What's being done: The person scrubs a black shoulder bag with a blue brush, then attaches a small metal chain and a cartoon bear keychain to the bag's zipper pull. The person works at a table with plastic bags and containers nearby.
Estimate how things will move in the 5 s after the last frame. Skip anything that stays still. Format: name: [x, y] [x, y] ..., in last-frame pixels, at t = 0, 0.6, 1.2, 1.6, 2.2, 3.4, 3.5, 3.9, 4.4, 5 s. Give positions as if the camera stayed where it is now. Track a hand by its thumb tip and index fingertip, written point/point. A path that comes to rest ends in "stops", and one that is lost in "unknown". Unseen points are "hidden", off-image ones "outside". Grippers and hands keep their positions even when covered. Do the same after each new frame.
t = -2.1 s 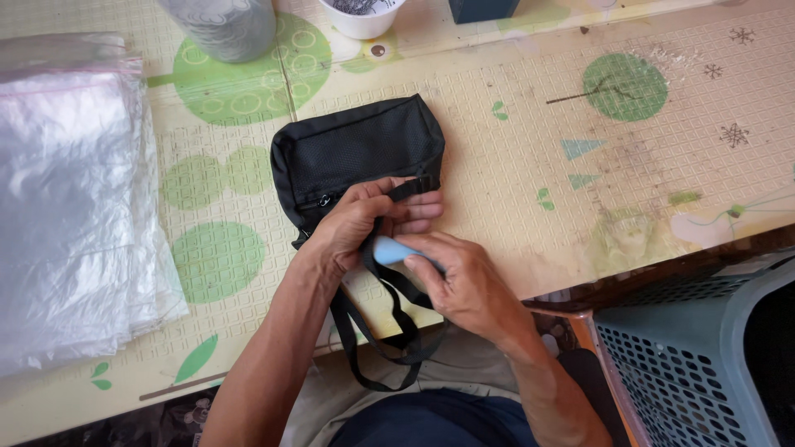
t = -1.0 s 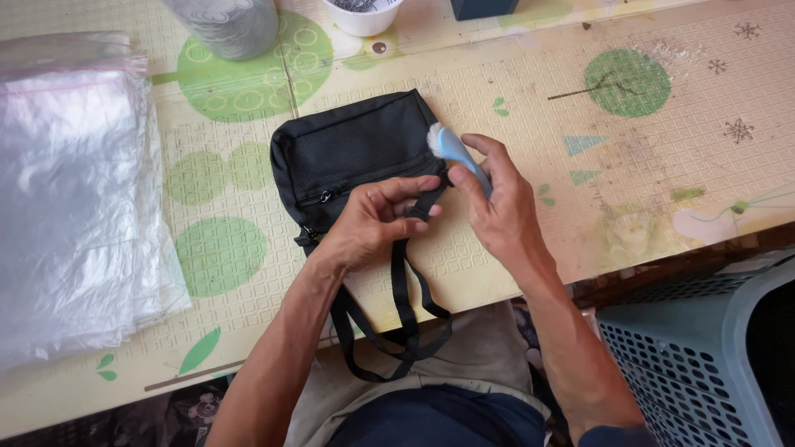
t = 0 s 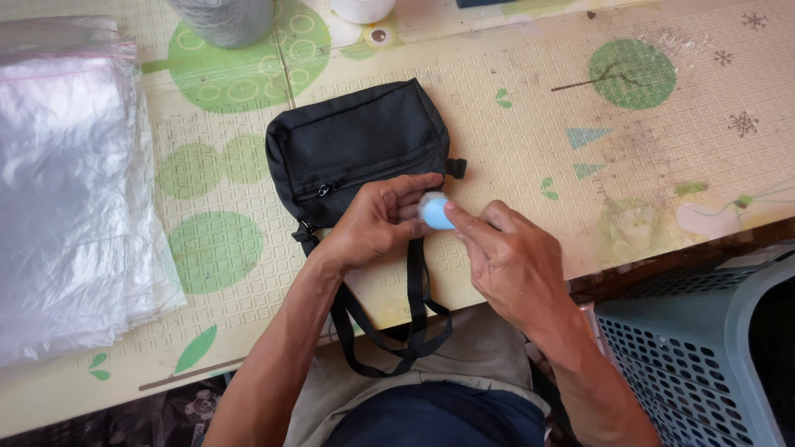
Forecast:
black shoulder bag: [356, 148] [355, 153] [356, 156] [350, 156] [357, 158] [355, 165] [353, 160] [361, 152] [372, 150] [372, 149]
blue scrub brush: [446, 216] [510, 203] [367, 218] [364, 210] [309, 244] [396, 164] [391, 165] [393, 167] [365, 185] [373, 202]
left hand: [430, 231]/[439, 178] [433, 256]/[473, 195] [304, 241]/[287, 213] [270, 235]/[295, 213] [271, 225]/[301, 209] [276, 242]/[295, 235] [280, 239]/[301, 230] [339, 199]/[308, 178] [361, 204]/[342, 203] [354, 202]/[339, 201]
right hand: [462, 229]/[444, 211] [520, 222]/[517, 191] [380, 224]/[359, 209] [378, 214]/[363, 200] [319, 258]/[304, 243] [399, 172]/[394, 148] [395, 175]/[392, 155] [397, 176]/[395, 160] [380, 180]/[363, 175] [387, 205]/[372, 194]

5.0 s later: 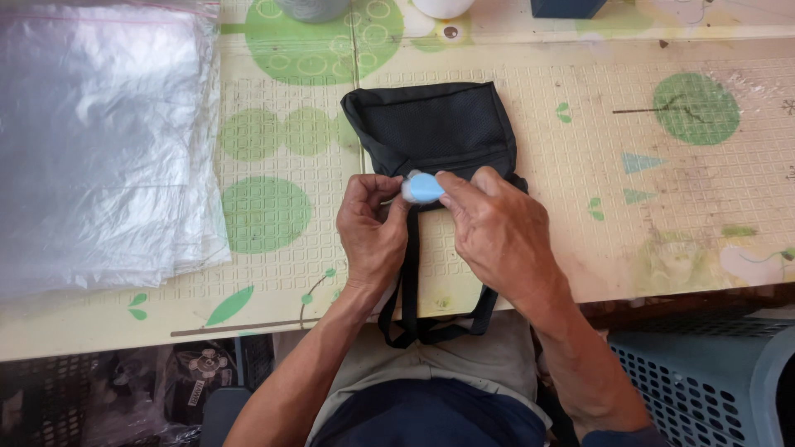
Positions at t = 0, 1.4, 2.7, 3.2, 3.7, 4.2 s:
blue scrub brush: [432, 190] [435, 203] [432, 193] [432, 258] [415, 205] [364, 212]
left hand: [407, 188]/[393, 186] [404, 193]/[403, 164] [405, 190]/[404, 169] [419, 192]/[395, 176] [344, 213]/[348, 203] [342, 222]/[353, 208]
right hand: [447, 195]/[432, 182] [447, 214]/[439, 191] [446, 204]/[435, 181] [440, 255]/[425, 241] [435, 226]/[414, 192] [383, 232]/[365, 203]

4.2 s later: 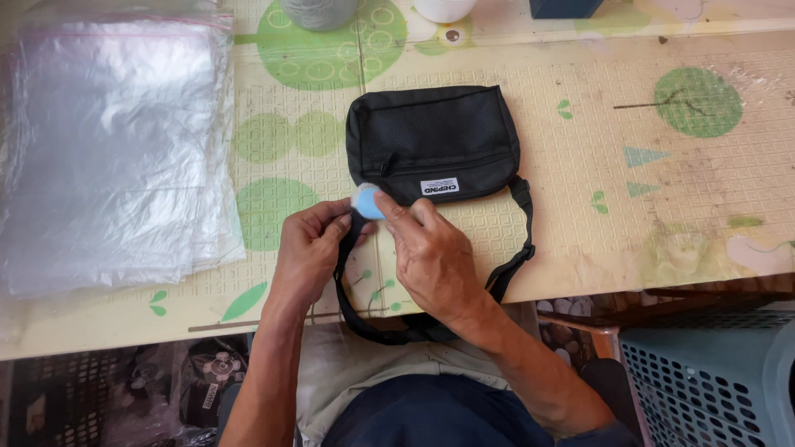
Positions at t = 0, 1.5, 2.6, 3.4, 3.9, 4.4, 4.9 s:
blue scrub brush: [374, 205] [614, 193] stops
left hand: [353, 217]/[363, 204] [406, 176]/[407, 181] [413, 203]/[410, 188] [450, 188]/[442, 181] [460, 177]/[444, 155] [441, 181]/[448, 161] [448, 178]/[456, 153]
right hand: [393, 224]/[375, 196] [479, 217]/[472, 211] [482, 219]/[468, 216] [494, 173]/[496, 131] [480, 168]/[483, 145] stops

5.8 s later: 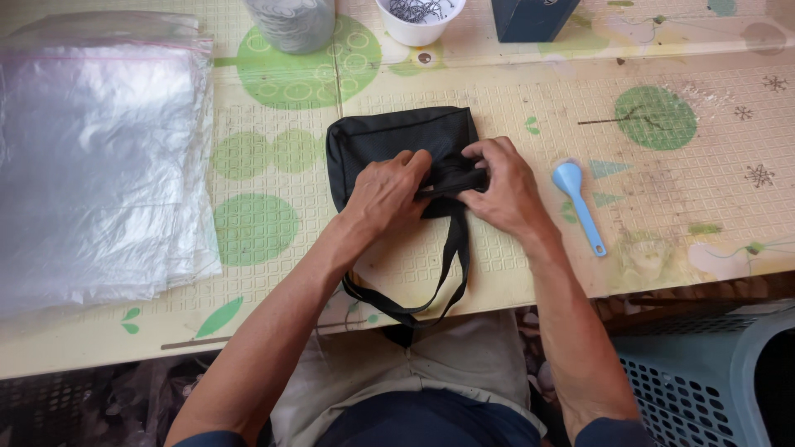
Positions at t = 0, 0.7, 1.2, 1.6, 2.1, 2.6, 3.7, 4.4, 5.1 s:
left hand: [429, 200]/[419, 177] [442, 200]/[422, 177] [446, 199]/[421, 180] [445, 196]/[420, 180] [440, 193]/[418, 178] [446, 196]/[419, 181] [438, 200]/[422, 189] [430, 207]/[430, 185] [435, 190]/[440, 167]
right hand: [466, 195]/[466, 155] [463, 187]/[472, 160] [468, 186]/[475, 162] [459, 199]/[470, 166] [452, 198]/[469, 165] [467, 191]/[472, 162] [462, 182]/[471, 166] [474, 190]/[480, 170] [448, 199]/[475, 166]

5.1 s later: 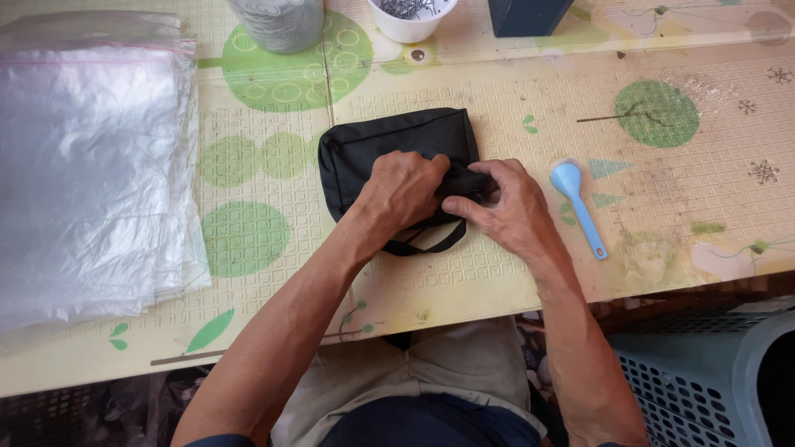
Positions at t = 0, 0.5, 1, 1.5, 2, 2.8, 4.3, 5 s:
left hand: [431, 192]/[436, 169] [445, 202]/[429, 182] [442, 198]/[434, 186] [440, 199]/[436, 186] [439, 195]/[435, 186] [429, 187]/[431, 189] [434, 209]/[426, 211] [431, 216]/[424, 212]
right hand: [444, 204]/[471, 168] [476, 194]/[472, 171] [469, 197]/[472, 169] [468, 184]/[477, 170] [434, 211]/[471, 163] [437, 194]/[450, 200] [451, 182]/[462, 189] [474, 190]/[480, 174]

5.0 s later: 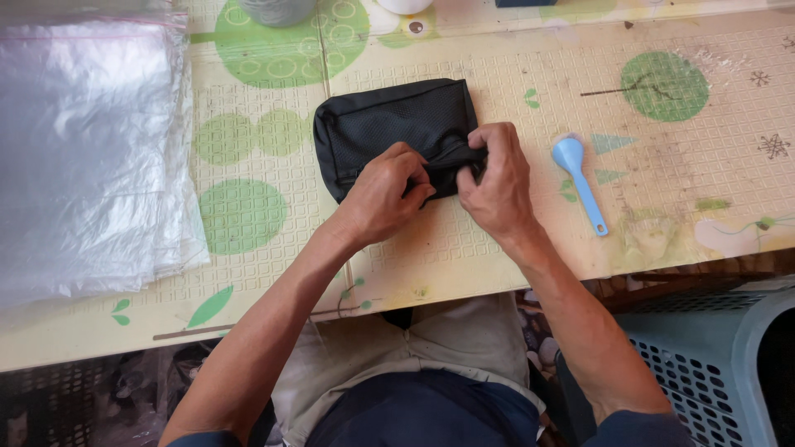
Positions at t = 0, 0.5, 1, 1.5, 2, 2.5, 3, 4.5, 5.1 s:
black shoulder bag: [397, 140] [399, 141] [399, 148] [399, 149] [398, 148] [399, 146] [396, 148] [381, 154] [381, 154]
left hand: [429, 192]/[423, 188] [432, 189]/[422, 179] [362, 191]/[368, 181] [354, 201]/[355, 188] [354, 204]/[351, 190] [350, 204]/[353, 190] [348, 207]/[350, 200] [391, 161]/[388, 139] [424, 105]/[408, 94]
right hand: [473, 165]/[479, 148] [457, 169]/[469, 143] [404, 195]/[407, 189] [366, 209]/[375, 204] [367, 202]/[367, 201] [370, 198]/[364, 201] [401, 198]/[398, 194] [414, 167]/[413, 134] outside

